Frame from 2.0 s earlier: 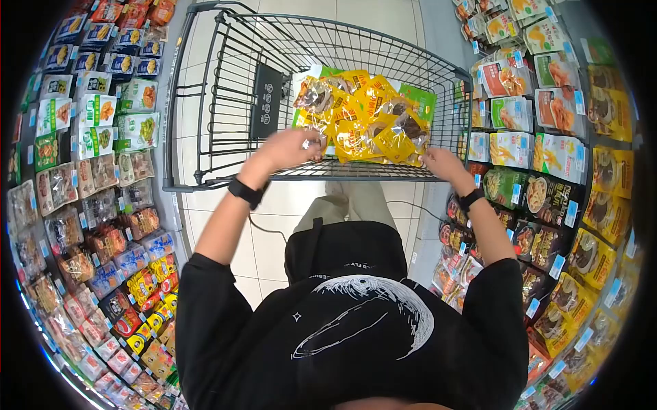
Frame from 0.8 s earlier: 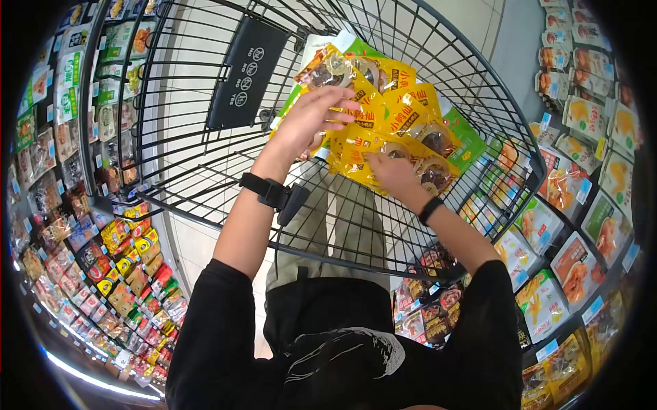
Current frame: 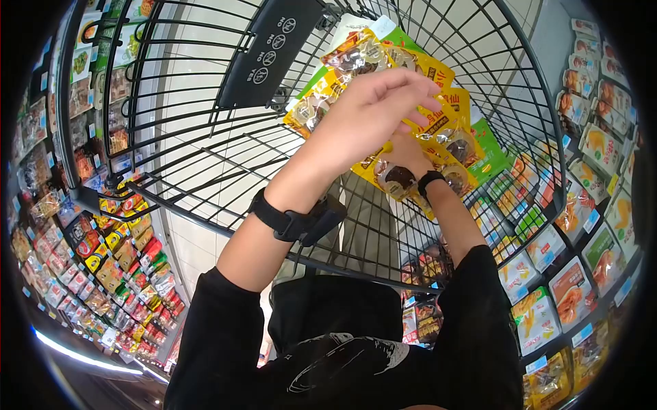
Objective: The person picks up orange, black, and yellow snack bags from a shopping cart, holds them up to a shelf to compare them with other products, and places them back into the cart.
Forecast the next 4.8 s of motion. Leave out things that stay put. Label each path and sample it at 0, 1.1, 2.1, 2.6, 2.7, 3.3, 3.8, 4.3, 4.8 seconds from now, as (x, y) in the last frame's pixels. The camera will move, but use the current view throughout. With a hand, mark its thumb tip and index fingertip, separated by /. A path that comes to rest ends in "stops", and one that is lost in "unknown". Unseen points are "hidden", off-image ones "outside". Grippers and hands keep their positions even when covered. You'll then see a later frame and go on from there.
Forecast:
yellow duck snack bag: (411, 172) outside outside outside outside outside outside outside outside
left hand: (422, 87)/(436, 95) outside/(433, 372) (378, 405)/(400, 405) (412, 407)/(430, 407) (415, 408)/(433, 408) (422, 407)/(441, 406) outside outside outside
right hand: (382, 155)/(387, 140) outside/(465, 403) outside outside outside outside outside outside outside

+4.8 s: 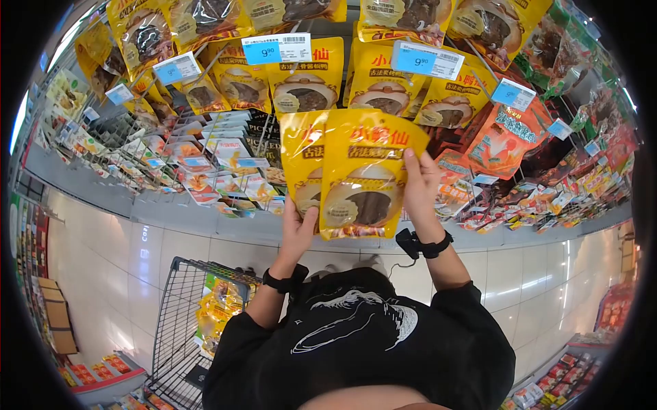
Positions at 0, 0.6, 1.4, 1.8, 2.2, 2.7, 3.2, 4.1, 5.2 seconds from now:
yellow duck snack bag: (368, 176) (400, 126) (386, 95) (391, 86) stops
yellow duck snack bag: (303, 164) (268, 182) (266, 182) (280, 177) (306, 143) (305, 125) (306, 110) (306, 88) (306, 88)
left hand: (316, 208)/(306, 187) (259, 218)/(249, 202) (258, 217)/(250, 204) (265, 211)/(257, 195) (282, 178)/(277, 158) (278, 156)/(276, 145) (280, 141)/(274, 128) (244, 229)/(240, 218) (200, 339)/(201, 339)
right hand: (409, 153)/(399, 149) (438, 118)/(431, 110) (423, 85)/(418, 85) (427, 102)/(443, 86) (337, 116)/(349, 87) (332, 94)/(340, 72) (332, 75)/(332, 66) (289, 149)/(283, 139) (214, 307)/(213, 304)

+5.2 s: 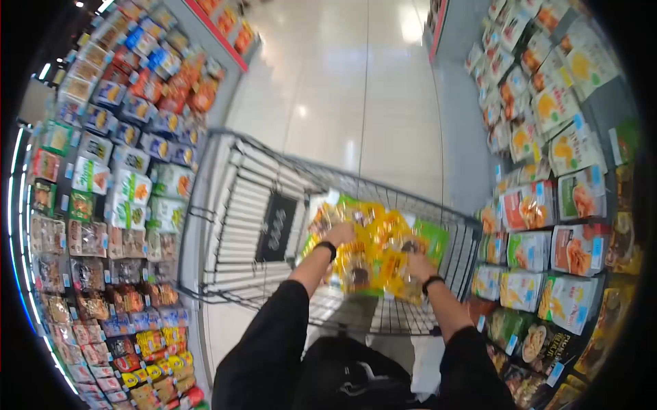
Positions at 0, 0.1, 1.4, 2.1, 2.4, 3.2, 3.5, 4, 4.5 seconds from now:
yellow duck snack bag: hidden hidden (387, 242) (381, 243) (378, 245) (449, 409) outside outside outside
left hand: (354, 231)/(352, 228) (353, 244)/(351, 240) (335, 248)/(336, 243) (336, 250)/(336, 249) (340, 251)/(340, 246) outside outside outside unknown
right hand: (408, 260)/(408, 255) (407, 269)/(409, 262) (401, 240)/(402, 234) (394, 238)/(396, 236) (393, 243)/(395, 242) outside outside outside outside

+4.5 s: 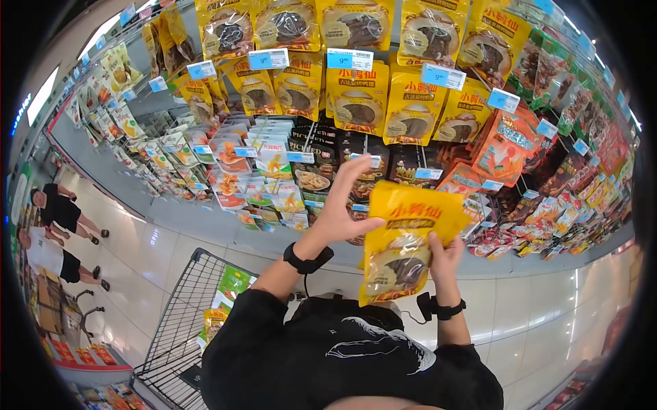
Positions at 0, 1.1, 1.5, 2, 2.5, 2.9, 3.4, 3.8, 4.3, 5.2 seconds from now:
yellow duck snack bag: (406, 244) (346, 190) (300, 141) (279, 117) (287, 102) (293, 88) stops
yellow duck snack bag: hidden (303, 198) (266, 204) (263, 204) (261, 205) (267, 204) (252, 193) (244, 174) (228, 115) (235, 108)
left hand: (387, 223)/(384, 178) (332, 234)/(324, 215) (268, 226)/(263, 212) unknown
right hand: (430, 235)/(433, 225) (377, 171)/(366, 168) (325, 126)/(318, 124) (297, 105)/(294, 104) (305, 88)/(302, 89) (309, 86)/(317, 79) (273, 186)/(277, 179) (259, 160)/(257, 156) (242, 109)/(241, 103) (247, 103)/(247, 98)

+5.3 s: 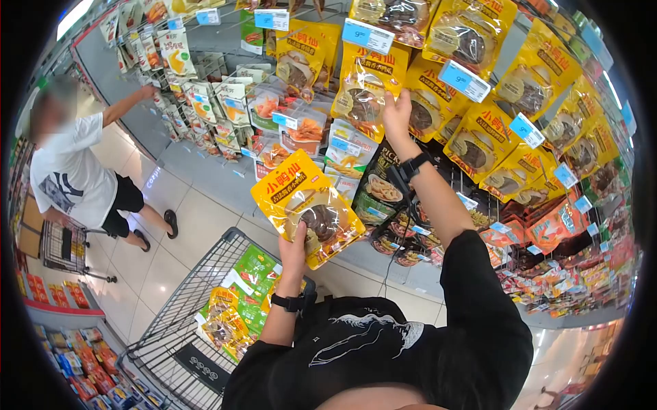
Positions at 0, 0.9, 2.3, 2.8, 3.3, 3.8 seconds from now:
yellow duck snack bag: (308, 209) (323, 214) (540, 255) (621, 216) (610, 178) (606, 178)
yellow duck snack bag: hidden hidden (490, 241) (511, 262) (500, 255) (501, 256)
left hand: (302, 224)/(300, 217) (318, 229)/(317, 222) (492, 267)/(493, 250) (503, 275)/(504, 262) (494, 269)/(492, 256) (494, 268)/(494, 256)
right hand: (387, 91)/(389, 85) (401, 115)/(401, 106) (550, 265)/(556, 257) (629, 232)/(633, 229) (617, 191)/(620, 189) (615, 191)/(618, 188)

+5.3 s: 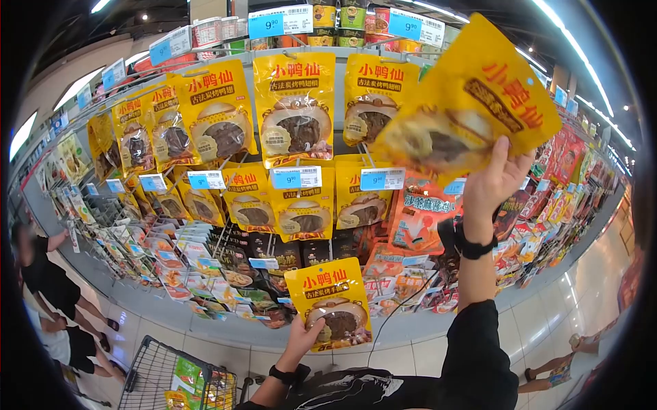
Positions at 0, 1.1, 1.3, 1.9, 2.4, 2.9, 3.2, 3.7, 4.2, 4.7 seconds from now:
yellow duck snack bag: (467, 111) (350, 287) (350, 287) (403, 231) (428, 100) (399, 110) (393, 110) (392, 111) (388, 112) hidden
yellow duck snack bag: (330, 304) (302, 287) (303, 288) (327, 297) (322, 297) (319, 298) (319, 297) (319, 298) stops
left hand: (322, 320)/(318, 309) (330, 316)/(322, 303) (332, 315)/(324, 302) (321, 316)/(314, 302) (316, 317)/(311, 305) (311, 316)/(306, 303) (311, 315)/(305, 301) (310, 315)/(305, 303) (311, 317)/(306, 305) (312, 318)/(309, 306)
right hand: (505, 139)/(518, 127) (367, 287)/(366, 279) (361, 298)/(363, 281) (407, 260)/(418, 238) (438, 124)/(444, 107) (411, 125)/(413, 113) (407, 122)/(408, 112) (414, 109)/(406, 108) (414, 104)/(405, 103) unknown

